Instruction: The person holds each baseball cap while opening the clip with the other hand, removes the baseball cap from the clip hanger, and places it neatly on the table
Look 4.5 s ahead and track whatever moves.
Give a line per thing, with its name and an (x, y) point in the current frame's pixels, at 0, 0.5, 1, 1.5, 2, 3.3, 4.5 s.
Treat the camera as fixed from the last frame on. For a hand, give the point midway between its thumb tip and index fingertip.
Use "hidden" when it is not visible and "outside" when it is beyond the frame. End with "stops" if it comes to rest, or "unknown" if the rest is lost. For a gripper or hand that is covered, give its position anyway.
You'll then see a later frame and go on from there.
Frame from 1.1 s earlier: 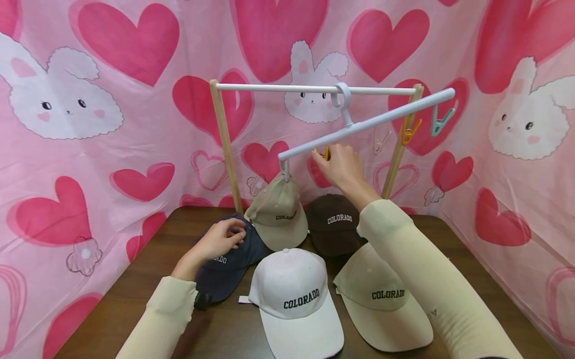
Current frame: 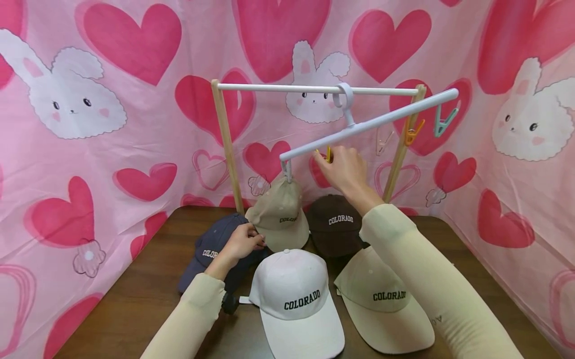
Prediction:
pale blue clip hanger: (367, 125) (368, 127) (369, 129) (367, 131) (369, 132) (379, 133) (379, 134)
right hand: (323, 159) (326, 161) (327, 162) (316, 162) (299, 163) stops

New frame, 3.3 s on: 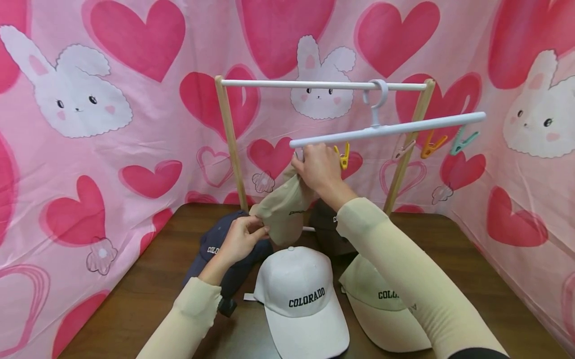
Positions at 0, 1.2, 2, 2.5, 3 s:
pale blue clip hanger: (385, 130) (385, 131) (387, 130) (388, 132) (372, 132)
left hand: (270, 229) (266, 233) (265, 240) stops
right hand: (302, 160) (302, 159) (302, 163) (304, 165) (311, 171)

